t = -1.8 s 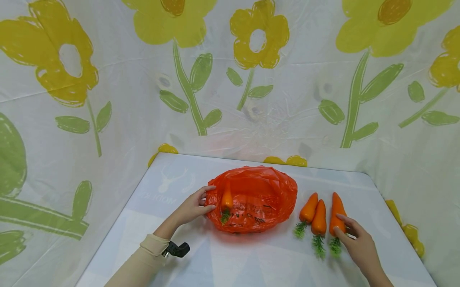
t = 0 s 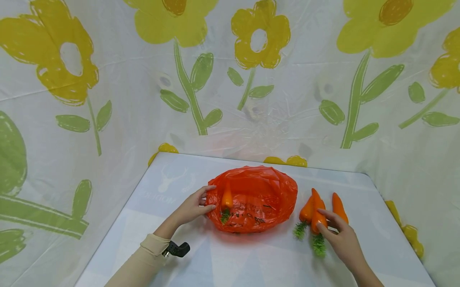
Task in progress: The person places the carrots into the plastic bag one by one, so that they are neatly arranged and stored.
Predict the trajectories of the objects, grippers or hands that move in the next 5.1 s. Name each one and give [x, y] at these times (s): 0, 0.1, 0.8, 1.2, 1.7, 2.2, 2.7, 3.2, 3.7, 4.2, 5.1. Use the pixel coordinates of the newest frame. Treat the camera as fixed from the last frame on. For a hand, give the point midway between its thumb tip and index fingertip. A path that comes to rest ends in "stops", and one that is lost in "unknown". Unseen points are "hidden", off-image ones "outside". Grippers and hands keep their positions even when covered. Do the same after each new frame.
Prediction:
orange toy carrot with green leaves: [318, 215] [318, 214] [315, 210] [314, 207] [309, 203] [303, 199] [296, 197] [288, 197] [280, 200] [274, 202] [262, 201]
right hand: [315, 215] [314, 214] [312, 211] [311, 209] [307, 205] [300, 203] [294, 201] [285, 203] [278, 204] [271, 205] [258, 202]

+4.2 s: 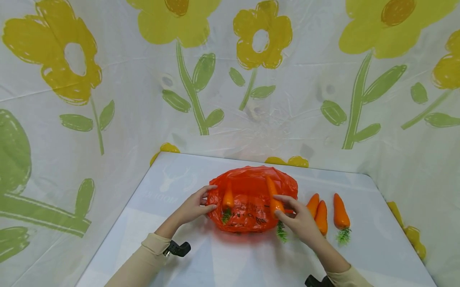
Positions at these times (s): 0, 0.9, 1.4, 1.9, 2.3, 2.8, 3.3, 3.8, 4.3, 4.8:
orange toy carrot with green leaves: [275, 202] [263, 201] [256, 198] [252, 197] [247, 196] [243, 196] [240, 199] stops
right hand: [272, 205] [259, 202] [253, 198] [248, 195] [244, 193] [240, 194] [236, 197] stops

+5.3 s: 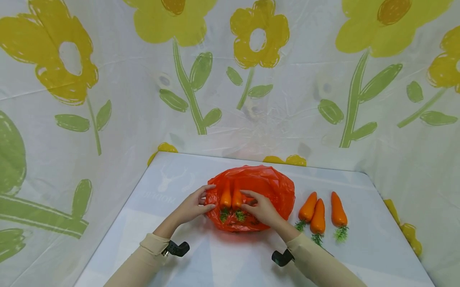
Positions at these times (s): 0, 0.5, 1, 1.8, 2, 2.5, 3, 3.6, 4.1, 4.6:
right hand: [239, 199] [245, 202] [250, 203] [262, 205] [266, 204] [270, 205] [277, 206] [285, 206] [291, 207] [298, 207]

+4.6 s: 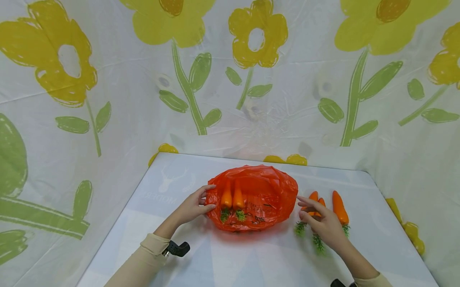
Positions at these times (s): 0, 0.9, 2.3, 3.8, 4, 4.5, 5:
right hand: [298, 206] [313, 205] [337, 208] [332, 217] [332, 217] [336, 213] [336, 209]

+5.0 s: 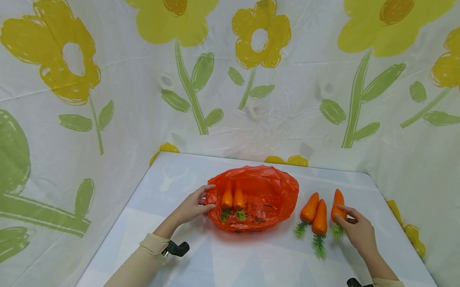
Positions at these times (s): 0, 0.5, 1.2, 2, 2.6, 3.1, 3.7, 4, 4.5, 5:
orange toy carrot with green leaves: [339, 208] [332, 204] [326, 204] [319, 202] [315, 200] [310, 199] [297, 199] [290, 200] [281, 201] [275, 201]
right hand: [337, 211] [330, 208] [324, 207] [318, 206] [314, 206] [310, 206] [297, 209] [292, 209] [282, 208] [275, 207]

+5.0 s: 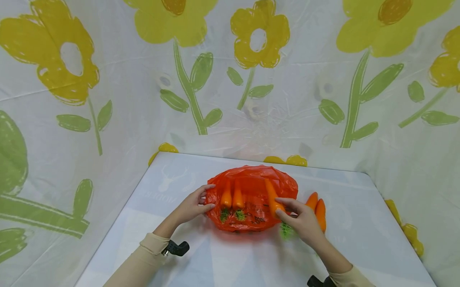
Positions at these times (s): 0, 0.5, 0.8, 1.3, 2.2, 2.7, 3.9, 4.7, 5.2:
orange toy carrot with green leaves: [275, 201] [265, 200] [257, 198] [253, 196] [249, 198] stops
right hand: [274, 207] [262, 204] [255, 202] [250, 196] [245, 198] [245, 201] [246, 201] [252, 204] [260, 206]

